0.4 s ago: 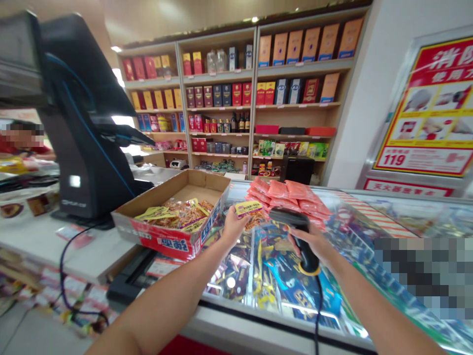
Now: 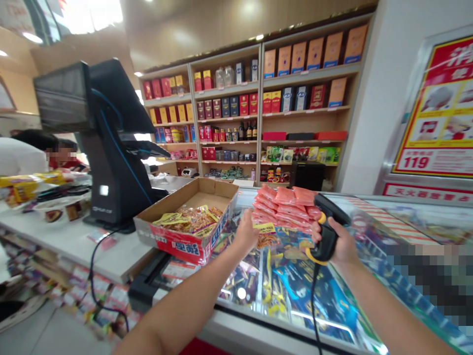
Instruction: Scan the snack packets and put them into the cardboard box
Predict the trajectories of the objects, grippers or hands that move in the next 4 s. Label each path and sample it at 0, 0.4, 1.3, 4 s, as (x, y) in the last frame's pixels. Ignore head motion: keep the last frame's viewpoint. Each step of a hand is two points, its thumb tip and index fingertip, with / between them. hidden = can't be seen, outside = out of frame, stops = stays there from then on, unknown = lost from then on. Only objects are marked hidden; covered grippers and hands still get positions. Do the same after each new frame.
black and yellow barcode scanner: (329, 225) (324, 227) (320, 229) (318, 231)
left hand: (258, 231)/(256, 214) (200, 224)/(203, 215) unknown
right hand: (326, 217)/(320, 221) (321, 219)/(317, 222) (315, 221)/(312, 223) (311, 223)/(310, 225)

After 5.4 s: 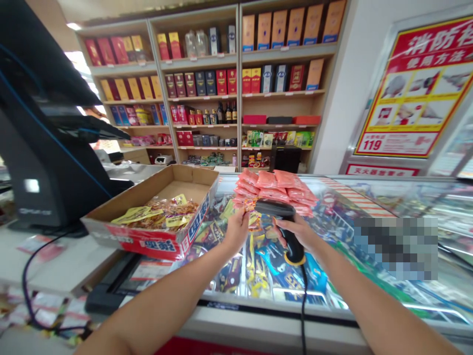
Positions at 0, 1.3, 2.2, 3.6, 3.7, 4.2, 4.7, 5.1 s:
black and yellow barcode scanner: (287, 226) (304, 206) (302, 207) (288, 226) (288, 226) (289, 225) (301, 211) (309, 206)
yellow-topped snack packet: (248, 206) (267, 229) stops
yellow-topped snack packet: hidden hidden (183, 200) (249, 206) (249, 207) (251, 208) (255, 214) (254, 225)
left hand: (251, 212)/(253, 216) (253, 210)/(253, 204) (184, 202)/(181, 195) (247, 210)/(248, 206) (247, 210)/(248, 207) (250, 209)/(248, 207) (251, 214)/(250, 205) (209, 184)/(213, 182)
right hand: (273, 221)/(275, 226) (301, 199)/(300, 203) (298, 200)/(296, 202) (275, 222)/(278, 230) (275, 222)/(278, 230) (276, 220)/(276, 224) (295, 202)/(292, 205) (307, 198)/(302, 202)

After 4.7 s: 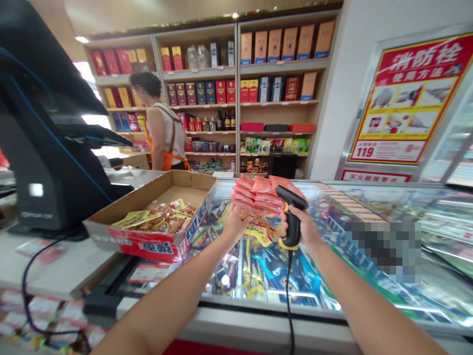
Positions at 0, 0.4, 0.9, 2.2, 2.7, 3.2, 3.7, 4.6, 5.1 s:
black and yellow barcode scanner: (293, 214) (300, 209) (298, 210) (287, 219) (275, 235) (273, 237) (278, 232) (295, 211) (293, 212)
yellow-topped snack packet: (251, 218) (249, 228) (249, 228) (249, 228) hidden hidden hidden hidden hidden
yellow-topped snack packet: hidden hidden hidden (238, 204) (225, 214) (227, 212) (229, 211) (246, 214) (246, 214)
left hand: (248, 218)/(246, 209) (207, 188)/(211, 187) unknown
right hand: (288, 206)/(285, 209) (298, 202)/(294, 206) (296, 202)/(294, 207) (278, 214)/(277, 217) (266, 232)/(264, 234) (263, 234)/(266, 240) (268, 226)/(268, 230) (290, 205)/(288, 207) (288, 205)/(288, 209)

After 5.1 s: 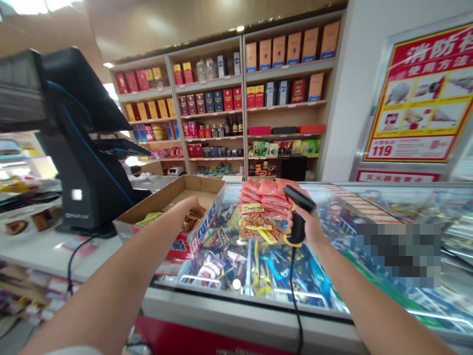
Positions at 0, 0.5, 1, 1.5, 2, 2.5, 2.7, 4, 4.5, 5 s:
black and yellow barcode scanner: (299, 213) (296, 214) (288, 225) (284, 229) (284, 229) (287, 228) (295, 218) stops
yellow-topped snack packet: (195, 213) (222, 189) (251, 215) (250, 213) (250, 211) (251, 211) (253, 211) (253, 215) stops
yellow-topped snack packet: hidden hidden hidden hidden hidden hidden hidden hidden (178, 207) (245, 192)
left hand: (208, 213)/(204, 207) (223, 187)/(220, 184) (251, 212)/(246, 212) (250, 214)/(248, 213) (251, 214)/(247, 214) (251, 213)/(247, 212) (253, 214)/(250, 212) (186, 227)/(186, 221) (190, 201)/(187, 199) (234, 190)/(233, 189)
right hand: (292, 206)/(293, 210) (289, 208)/(290, 210) (277, 221)/(279, 226) (273, 225)/(277, 232) (273, 226)/(274, 233) (278, 221)/(277, 226) (288, 211)/(284, 214) (294, 208)/(291, 211) stops

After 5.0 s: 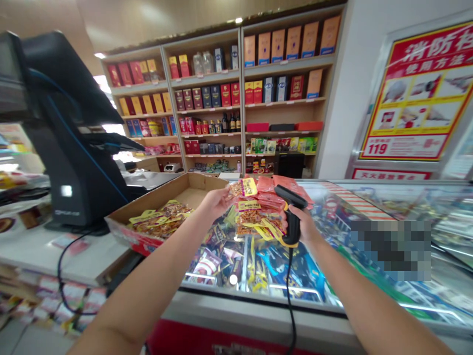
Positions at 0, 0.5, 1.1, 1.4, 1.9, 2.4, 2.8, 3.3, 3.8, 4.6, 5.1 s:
black and yellow barcode scanner: (292, 213) (284, 223) (282, 226) (282, 225) (283, 225) (288, 218) (302, 209) (297, 212) (294, 215) (289, 217) (284, 223)
yellow-topped snack packet: (242, 188) (243, 197) (240, 197) (241, 197) (242, 198) (246, 200) (249, 210) (249, 212) (249, 212) hidden hidden
left hand: (230, 186)/(229, 186) (245, 205)/(241, 201) (249, 204)/(239, 206) (249, 205)/(240, 206) (250, 205)/(241, 206) (252, 208)/(244, 208) (272, 222)/(267, 219) (206, 200)/(204, 199) unknown
right hand: (287, 206)/(285, 208) (274, 217)/(275, 222) (269, 222)/(276, 233) (270, 222)/(277, 233) (270, 221)/(276, 230) (280, 211)/(278, 214) (299, 199)/(292, 204) (292, 203)/(287, 207) (289, 205)/(286, 211) (284, 210)/(279, 213) (278, 218)/(274, 220)

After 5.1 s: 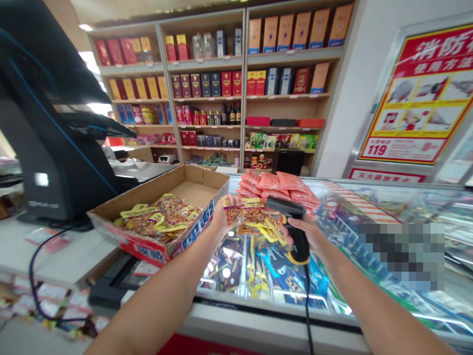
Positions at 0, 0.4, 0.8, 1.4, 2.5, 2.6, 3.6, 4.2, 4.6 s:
black and yellow barcode scanner: (293, 225) (287, 231) (287, 234) (287, 231) (311, 207) (310, 208) (303, 213) (297, 223) (293, 224)
yellow-topped snack packet: (242, 210) (240, 210) (241, 210) (240, 210) (255, 211) (255, 211) (255, 211) hidden hidden
yellow-topped snack packet: hidden hidden hidden hidden hidden hidden (218, 176) (249, 205) (252, 198)
right hand: (287, 220)/(281, 222) (274, 228)/(277, 233) (274, 230)/(279, 236) (275, 227)/(278, 234) (307, 198)/(304, 203) (306, 199)/(303, 204) (298, 204)/(295, 208) (288, 216)/(285, 220) (284, 218)/(282, 220)

